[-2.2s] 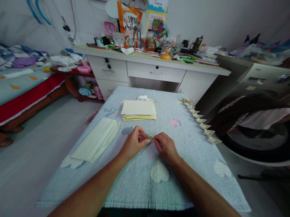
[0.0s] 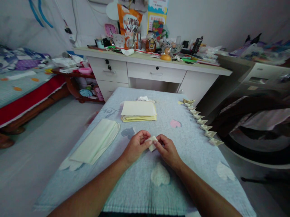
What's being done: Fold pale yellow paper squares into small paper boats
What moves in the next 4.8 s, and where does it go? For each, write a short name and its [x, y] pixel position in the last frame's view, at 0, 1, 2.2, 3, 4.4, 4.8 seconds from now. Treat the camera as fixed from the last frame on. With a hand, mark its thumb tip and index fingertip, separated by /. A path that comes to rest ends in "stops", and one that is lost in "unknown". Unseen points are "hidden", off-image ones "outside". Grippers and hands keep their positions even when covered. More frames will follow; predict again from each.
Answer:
left hand: [153, 142]/[151, 138] [155, 147]/[152, 147] [147, 142]/[150, 144] [146, 147]/[148, 145] [145, 142]/[145, 143] [146, 141]/[145, 143]

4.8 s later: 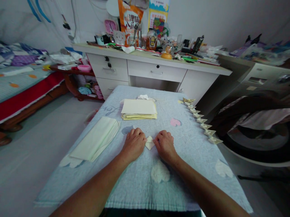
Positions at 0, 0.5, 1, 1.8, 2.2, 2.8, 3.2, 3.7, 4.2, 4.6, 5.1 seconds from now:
left hand: [146, 139]/[145, 141] [146, 140]/[144, 141] [146, 139]/[144, 141] [142, 135]/[142, 137] [146, 141]/[144, 140] [144, 139]/[144, 140] [148, 141]/[144, 140] [146, 140]/[145, 139] [149, 140]/[149, 137] [150, 138]/[151, 136] [149, 137]/[149, 139]

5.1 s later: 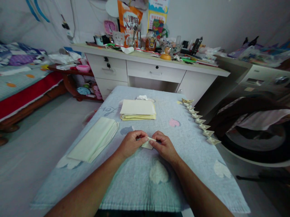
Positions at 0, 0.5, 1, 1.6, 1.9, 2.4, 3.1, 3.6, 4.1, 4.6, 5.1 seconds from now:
small folded pale yellow paper: [149, 143] [148, 144] [151, 143] [150, 143] [150, 139] [154, 139] [149, 143] [149, 143] [149, 143] [148, 141] [148, 140]
left hand: [148, 138]/[148, 140] [148, 139]/[147, 140] [150, 139]/[148, 141] [149, 139]/[148, 139] [148, 137]/[145, 137] [150, 141]/[147, 139] [145, 142]/[148, 144] [146, 147]/[146, 147] [147, 147]/[148, 148] [147, 143]/[146, 145] [145, 143]/[143, 145]
right hand: [150, 140]/[152, 146] [151, 140]/[152, 144] [149, 143]/[152, 145] [149, 142]/[150, 144] [150, 142]/[151, 141] [150, 141]/[153, 141] [154, 145]/[151, 143] [154, 147]/[149, 145] [152, 146]/[148, 146] [150, 143]/[150, 143] [150, 141]/[150, 142]

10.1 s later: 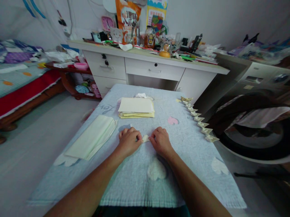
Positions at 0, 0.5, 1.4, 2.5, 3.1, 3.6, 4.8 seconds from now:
left hand: [141, 141]/[140, 141] [143, 141]/[143, 140] [146, 135]/[146, 137] [148, 137]/[146, 137] [151, 140]/[147, 141] [150, 138]/[146, 139] [146, 133]/[144, 134]
right hand: [150, 137]/[152, 138] [148, 141]/[149, 137] [150, 140]/[149, 139] [148, 140]/[151, 140] [150, 137]/[152, 142] [149, 137]/[152, 141] [149, 139]/[151, 144]

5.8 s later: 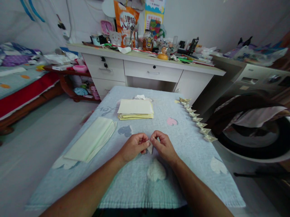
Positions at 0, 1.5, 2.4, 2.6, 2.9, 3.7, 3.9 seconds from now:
small folded pale yellow paper: [150, 146] [148, 140] stops
left hand: [152, 142]/[147, 144] [147, 139]/[146, 137] [149, 143]/[146, 138] [149, 144]/[146, 138] [149, 142]/[146, 137] [149, 141]/[148, 139] [148, 142]/[148, 138]
right hand: [151, 138]/[153, 143] [148, 140]/[149, 143] [148, 140]/[151, 139] [149, 140]/[150, 139] [148, 140]/[150, 139] [150, 141]/[149, 136] [149, 141]/[149, 136]

